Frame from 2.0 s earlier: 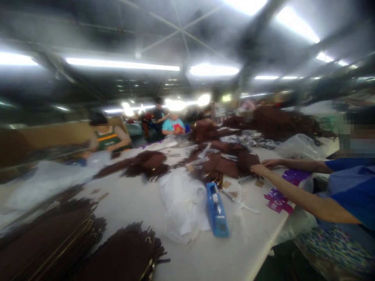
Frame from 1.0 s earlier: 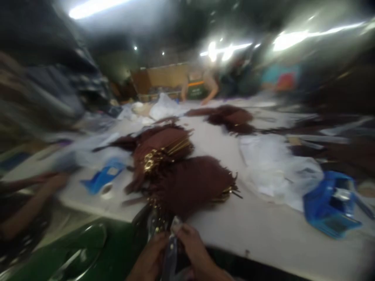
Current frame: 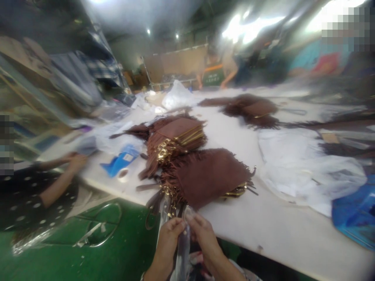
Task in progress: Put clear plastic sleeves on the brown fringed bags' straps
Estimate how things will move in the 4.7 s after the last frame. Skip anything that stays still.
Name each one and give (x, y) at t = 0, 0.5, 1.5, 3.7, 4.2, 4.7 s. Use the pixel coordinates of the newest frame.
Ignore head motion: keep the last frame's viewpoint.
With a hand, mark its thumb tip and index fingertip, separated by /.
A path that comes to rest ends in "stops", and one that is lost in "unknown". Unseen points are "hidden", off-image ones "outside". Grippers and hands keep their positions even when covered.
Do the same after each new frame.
brown fringed bag: (210, 176) (209, 175) (209, 176) hidden outside outside
right hand: (187, 215)/(186, 222) (191, 215)/(189, 226) (192, 228)/(185, 229) unknown

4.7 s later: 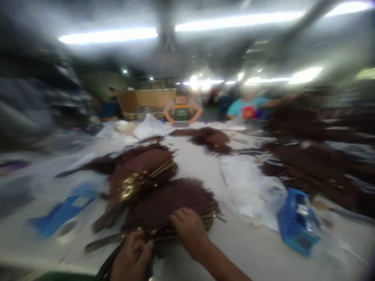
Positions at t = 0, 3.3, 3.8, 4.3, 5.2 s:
brown fringed bag: (167, 205) (175, 211) stops
clear plastic sleeve: hidden hidden hidden (273, 233) (280, 244)
right hand: (173, 227)/(171, 223) (266, 238)/(268, 224) (265, 250)/(267, 236) (285, 258)/(276, 248) (290, 280)/(283, 262)

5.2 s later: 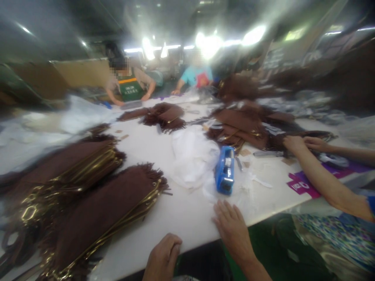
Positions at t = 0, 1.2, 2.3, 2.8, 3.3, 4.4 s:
clear plastic sleeve: (211, 195) (185, 251) outside outside outside outside
left hand: (179, 244)/(182, 249) (185, 263)/(183, 230) outside unknown
right hand: (215, 220)/(212, 208) (195, 250)/(202, 262) outside outside outside outside

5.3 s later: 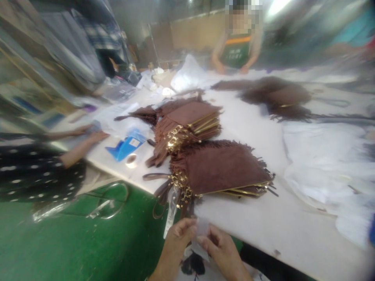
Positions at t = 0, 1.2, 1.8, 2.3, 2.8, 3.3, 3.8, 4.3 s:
clear plastic sleeve: (200, 237) (196, 241) (197, 241) (194, 237) (185, 223) (185, 224) (187, 223) (194, 224)
left hand: (197, 227)/(200, 224) (193, 232)/(194, 232) (195, 230)/(198, 229) (194, 226)/(194, 228) (185, 222)/(185, 227) (181, 223)/(182, 228) (186, 220)/(187, 224) (193, 212)/(195, 215)
right hand: (200, 238)/(202, 243) (199, 236)/(204, 241) (199, 234)/(200, 241) (200, 231)/(196, 228) (199, 200)/(199, 201) (194, 203)/(199, 214) (195, 204)/(199, 214) (201, 209)/(198, 205)

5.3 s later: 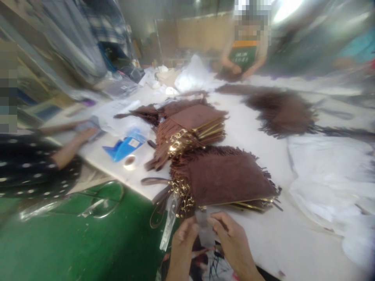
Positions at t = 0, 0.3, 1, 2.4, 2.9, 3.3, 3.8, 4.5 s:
left hand: (197, 222)/(200, 217) (197, 220)/(201, 215) (199, 211)/(199, 212) (203, 214)/(200, 218) (200, 213)/(200, 218) (200, 215)/(200, 216) (203, 219)/(203, 215) (200, 216)/(203, 215)
right hand: (211, 219)/(210, 226) (211, 217)/(210, 224) (207, 213)/(207, 218) (209, 226)/(203, 221) (207, 217)/(205, 222) (203, 214)/(203, 213) stops

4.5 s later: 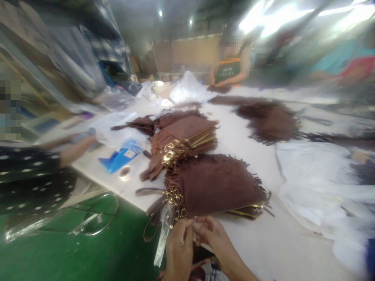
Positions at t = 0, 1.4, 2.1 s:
right hand: (195, 223)/(196, 223) (200, 218)/(198, 227) (205, 226)/(201, 228)

